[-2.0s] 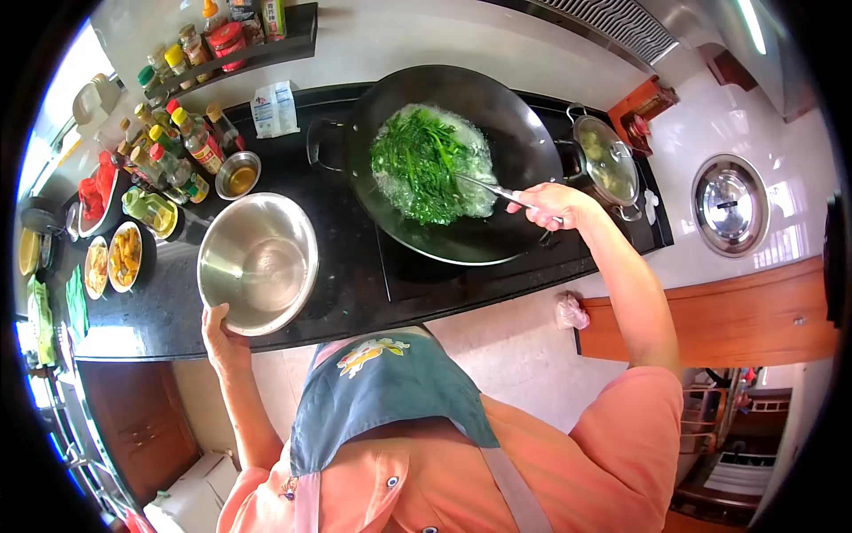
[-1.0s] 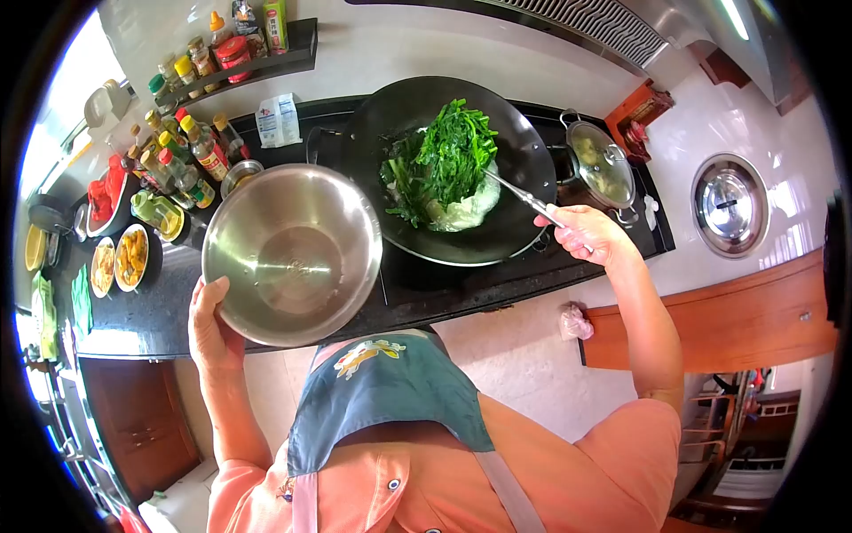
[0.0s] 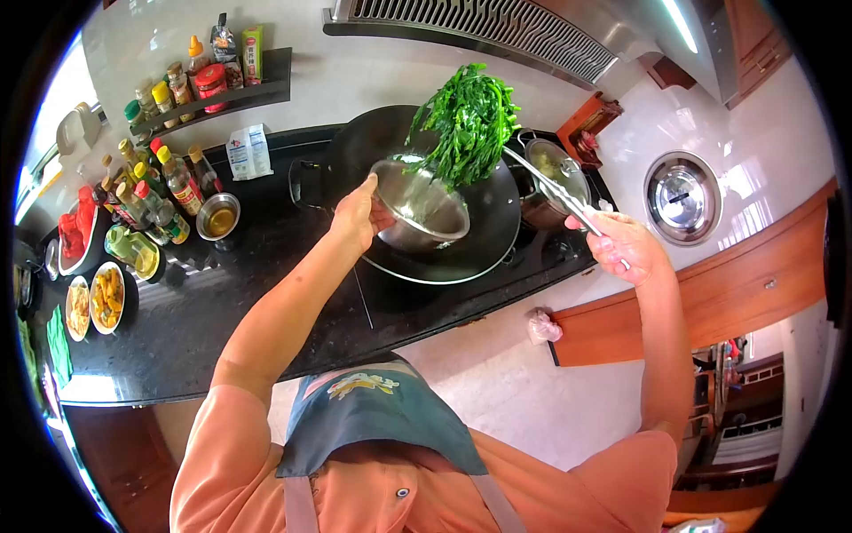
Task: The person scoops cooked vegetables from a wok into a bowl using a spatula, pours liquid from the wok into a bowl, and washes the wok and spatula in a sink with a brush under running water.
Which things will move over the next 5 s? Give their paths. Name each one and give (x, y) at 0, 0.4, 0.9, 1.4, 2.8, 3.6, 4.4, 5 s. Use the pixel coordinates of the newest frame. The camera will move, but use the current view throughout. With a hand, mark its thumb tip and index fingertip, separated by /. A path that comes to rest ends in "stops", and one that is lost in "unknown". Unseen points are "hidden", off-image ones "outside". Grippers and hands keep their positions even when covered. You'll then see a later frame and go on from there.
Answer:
large steel bowl: (418, 205) (412, 191) (408, 173) (424, 169) (224, 242) (255, 274) (249, 314) (304, 278)
metal spatula: (543, 180) (482, 231) (471, 164) (494, 122) (434, 171) (465, 198) (454, 207) (455, 198)
cooked leafy greens: (467, 124) (422, 194) (415, 168) (424, 165) (228, 243) (259, 275) (253, 314) (311, 278)
left hand: (371, 173)/(381, 192) (356, 164)/(380, 183) (384, 153)/(388, 163) (382, 161)/(383, 167) (175, 278)/(182, 269) (207, 307)/(210, 298) (206, 359)/(211, 344) (236, 309)/(244, 297)
right hand: (589, 212)/(571, 226) (523, 247)/(517, 265) (498, 156)/(516, 167) (559, 161)/(572, 169) (468, 212)/(472, 199) (508, 237)/(511, 234) (489, 205)/(486, 205) (498, 201)/(492, 202)

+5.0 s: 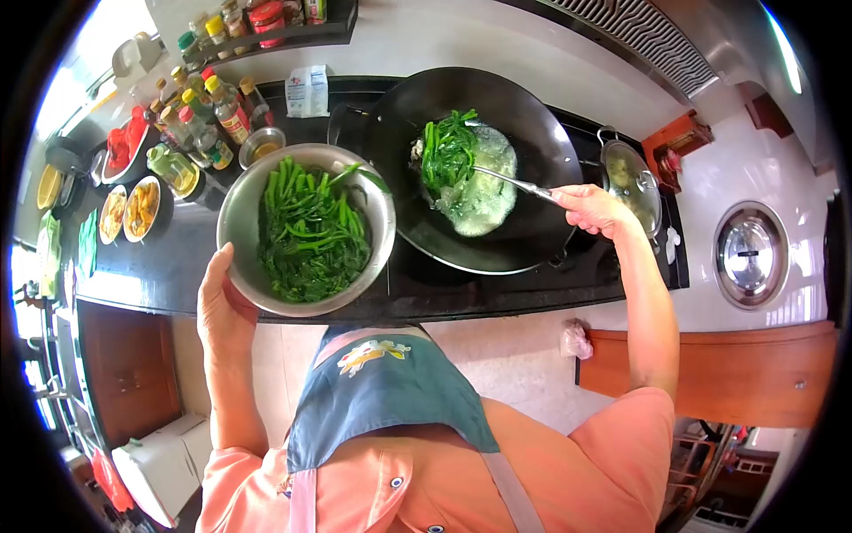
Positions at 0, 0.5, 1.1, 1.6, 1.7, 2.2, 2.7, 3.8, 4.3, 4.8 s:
large steel bowl: (306, 231) (420, 175) (482, 159) (480, 154) (477, 153) (460, 140) (454, 127) (303, 148) (293, 157) (300, 171)
metal spatula: (509, 180) (581, 168) (549, 196) (519, 113) (513, 105) (512, 176) (589, 181) (547, 225) (468, 230) (465, 202)
cooked leafy greens: (313, 232) (417, 174) (483, 152) (478, 145) (477, 142) (459, 140) (456, 130) (307, 150) (297, 160) (303, 175)
left hand: (225, 248)/(239, 237) (373, 148)/(372, 158) (443, 129)/(444, 145) (447, 125)/(451, 137) (443, 121)/(450, 132) (428, 111)/(428, 123) (391, 106)/(395, 111) (233, 157)/(243, 148) (227, 164)/(237, 159) (239, 168)/(247, 166)
right hand: (556, 196)/(550, 195) (636, 200)/(627, 205) (602, 216)/(599, 212) (577, 124)/(587, 136) (570, 142)/(575, 147) (558, 263)/(552, 223) (608, 259)/(607, 244) (567, 274)/(571, 281) (489, 258)/(483, 265) (499, 233)/(489, 239)

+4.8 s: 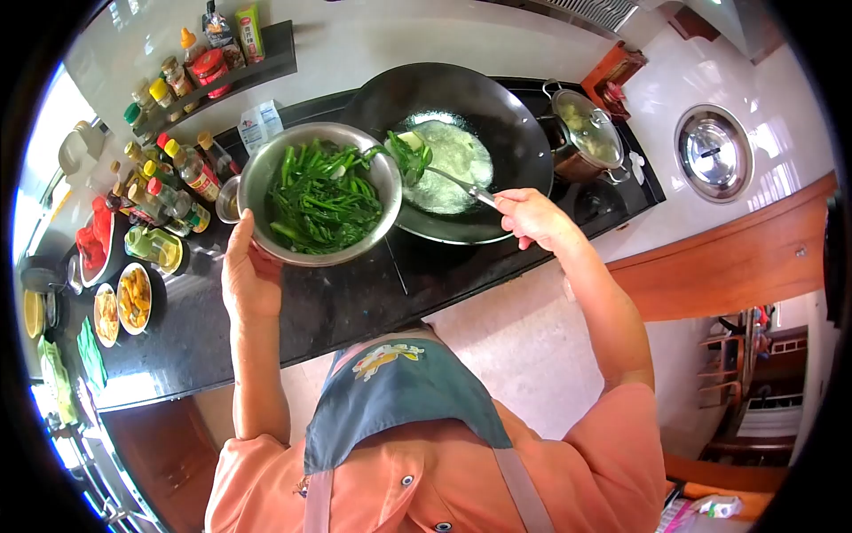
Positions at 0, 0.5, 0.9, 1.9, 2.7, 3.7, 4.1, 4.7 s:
large steel bowl: (319, 195) (430, 161) (421, 135) (126, 432) (117, 481) (74, 384) stops
metal spatula: (459, 183) (537, 124) (484, 144) (130, 464) (102, 478) hidden (105, 459) (101, 483)
cooked leafy greens: (324, 197) (429, 156) (418, 138) (127, 435) (118, 482) (74, 388) stops
left hand: (246, 213)/(252, 209) (371, 139)/(377, 151) (346, 134)/(350, 147) (131, 484)/(131, 477) (126, 508)/(124, 504) (98, 460)/(100, 457) (139, 522)/(140, 519) (125, 512)/(126, 509)
right hand: (498, 200)/(490, 208) (597, 160)/(584, 161) (551, 256)/(555, 218) (175, 477)/(157, 463) (109, 473)/(107, 467) unknown

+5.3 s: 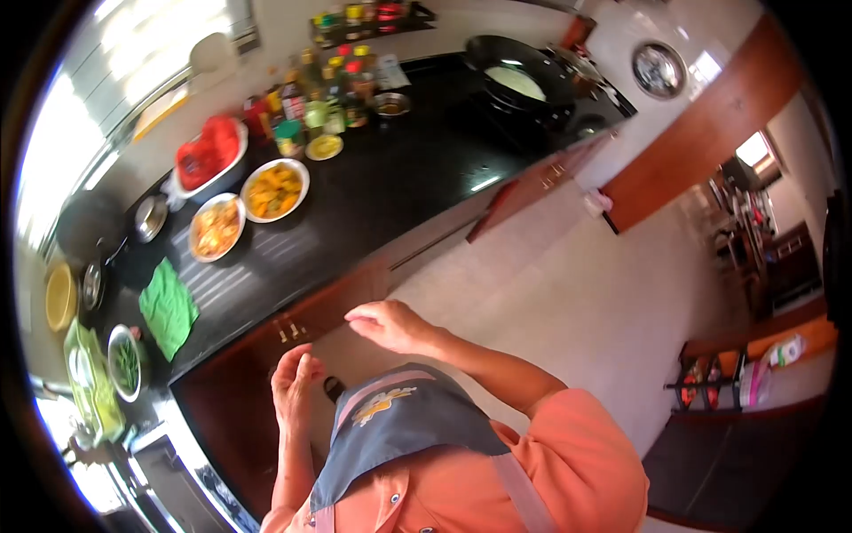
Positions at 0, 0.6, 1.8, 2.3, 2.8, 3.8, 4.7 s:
black two-handled wok: (519, 75) (519, 75) (524, 75) (519, 81) (518, 74) (294, 244) (151, 320)
left hand: (304, 358)/(308, 349) (447, 128)/(446, 129) (460, 54)/(455, 56) (462, 51)/(454, 55) (456, 45)/(460, 52) (226, 435)/(234, 428) (131, 433)/(134, 429)
right hand: (353, 323)/(350, 317) (566, 157)/(566, 156) (556, 104)/(552, 103) (576, 64)/(569, 67) (566, 36)/(561, 44) (283, 64)/(285, 71) (125, 171)/(137, 172)

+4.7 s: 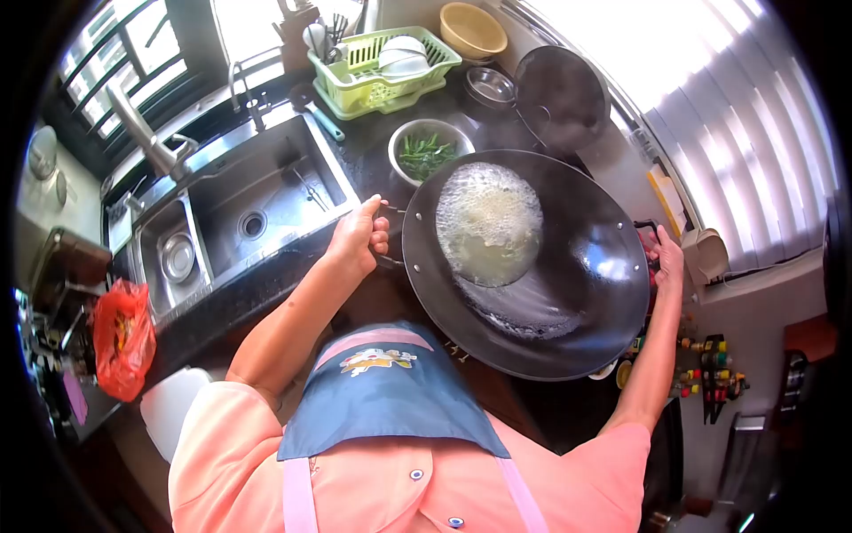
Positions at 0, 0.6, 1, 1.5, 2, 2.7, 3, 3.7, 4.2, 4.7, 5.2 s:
black two-handled wok: (524, 264) (519, 221) (520, 209) (526, 198) (530, 153) (540, 139) (494, 146) (240, 222) (206, 237) (205, 222) (214, 226)
left hand: (377, 198)/(383, 205) (369, 181)/(371, 188) (369, 180)/(367, 187) (373, 190)/(370, 194) (387, 195)/(391, 194) (403, 198)/(408, 196) (319, 150)/(324, 151) (136, 263)/(138, 269) (118, 294)/(123, 293) (120, 278)/(122, 279) (123, 286)/(126, 286)
right hand: (659, 224)/(652, 234) (645, 163)/(641, 176) (639, 145)/(637, 158) (636, 116)/(636, 128) (606, 39)/(617, 52) outside/(614, 11) (621, 54)/(621, 68) (347, 98)/(351, 109) (270, 143)/(281, 151) (186, 137)/(184, 125) (232, 137)/(242, 136)

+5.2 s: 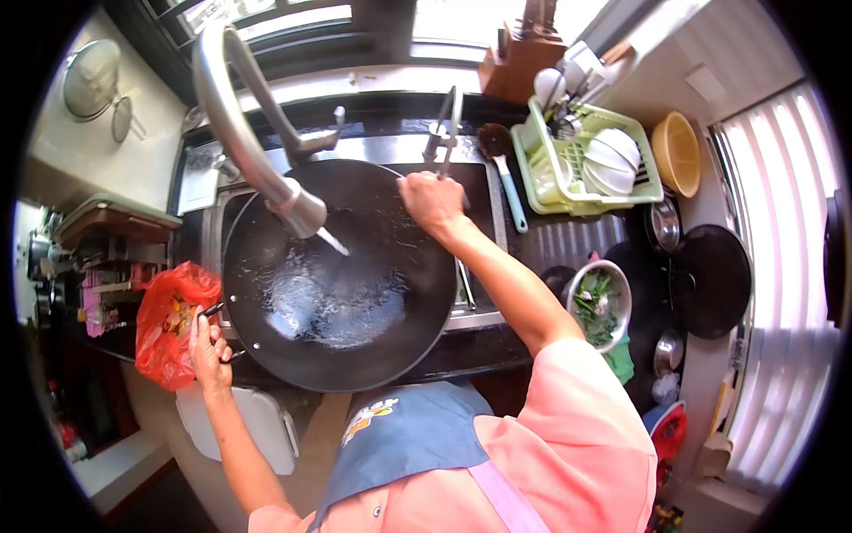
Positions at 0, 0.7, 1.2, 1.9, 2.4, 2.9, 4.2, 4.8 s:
black two-handled wok: (339, 274) (341, 273) (341, 280) (298, 307) (296, 305) (285, 305) (283, 307) (281, 315)
dish brush with light blue handle: (506, 180) (465, 196) (351, 254) (293, 242) (382, 264) (389, 267) (261, 288) (247, 214)
left hand: (198, 318)/(200, 306) (198, 308)/(204, 299) (201, 309)/(207, 299) (202, 339)/(202, 324) (202, 332)/(202, 318) (201, 330)/(202, 316) (205, 333)/(203, 319) (206, 336)/(205, 320)
right hand: (403, 177)/(416, 180) (471, 226)/(473, 203) (353, 273)/(351, 257) (302, 266)/(303, 249) (386, 272)/(381, 259) (394, 280)/(385, 263) (279, 303)/(265, 288) (256, 232)/(252, 209)

